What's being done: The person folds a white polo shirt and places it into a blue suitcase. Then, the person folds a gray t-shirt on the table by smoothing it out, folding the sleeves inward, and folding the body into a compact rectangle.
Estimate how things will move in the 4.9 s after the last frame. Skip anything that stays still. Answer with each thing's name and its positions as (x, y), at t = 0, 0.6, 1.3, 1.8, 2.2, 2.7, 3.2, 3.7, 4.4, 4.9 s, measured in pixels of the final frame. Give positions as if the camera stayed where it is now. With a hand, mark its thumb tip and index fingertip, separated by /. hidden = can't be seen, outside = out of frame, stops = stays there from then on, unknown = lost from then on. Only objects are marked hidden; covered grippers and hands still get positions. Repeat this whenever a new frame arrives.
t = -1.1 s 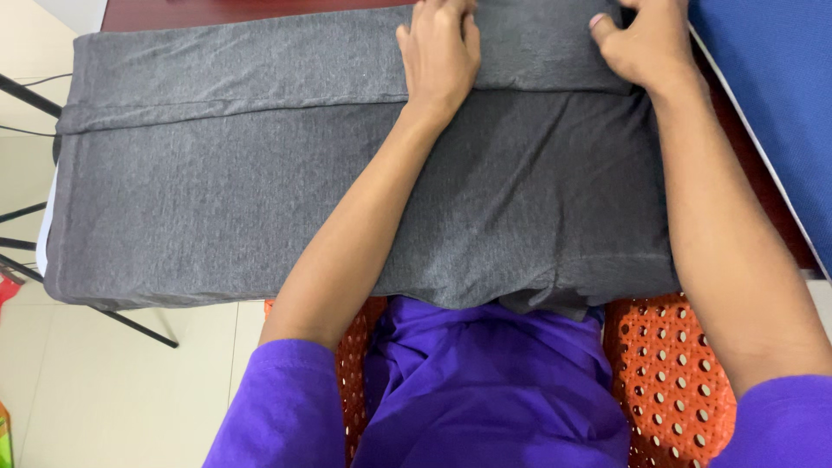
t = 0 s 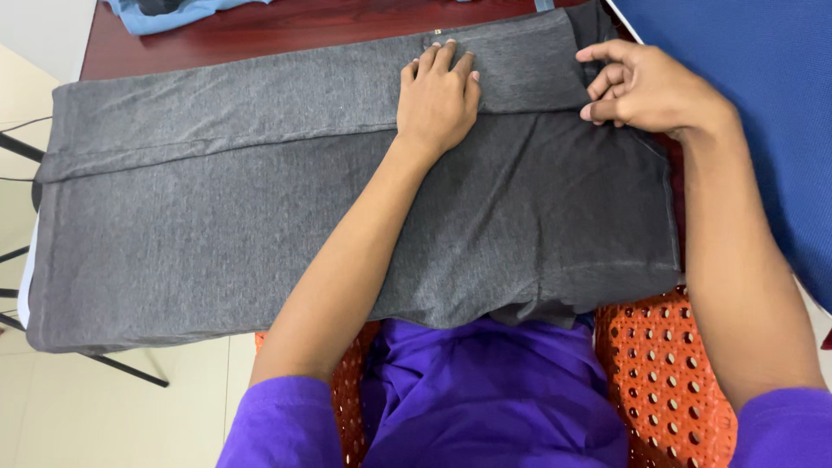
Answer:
gray t-shirt: (351, 192) (347, 193) (351, 190) (348, 184) (345, 187) (343, 191) (334, 197) (346, 197) (355, 195) (341, 189)
left hand: (473, 78)/(466, 54) (471, 87)/(456, 42) (477, 86)/(446, 43) (474, 87)/(444, 46) (472, 87)/(442, 49) (474, 88)/(449, 51) (362, 88)/(323, 57) (324, 110)/(279, 74) (196, 124)/(130, 105) (191, 117)/(126, 94)
right hand: (586, 118)/(581, 56) (545, 62)/(545, 39) (530, 69)/(553, 27) (493, 83)/(515, 39) (499, 82)/(532, 32) (492, 90)/(532, 31) (498, 104)/(534, 51) (498, 104)/(531, 51) (479, 94)/(513, 43) (479, 86)/(511, 37)

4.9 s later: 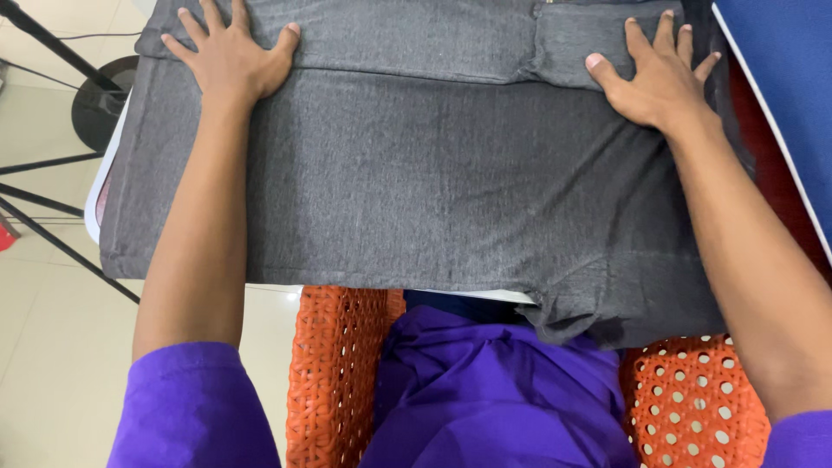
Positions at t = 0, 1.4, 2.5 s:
left hand: (295, 32)/outside (516, 175)/(516, 154) (529, 304)/(537, 276)
right hand: (592, 66)/(633, 24) (576, 171)/(603, 124) (564, 312)/(564, 272)

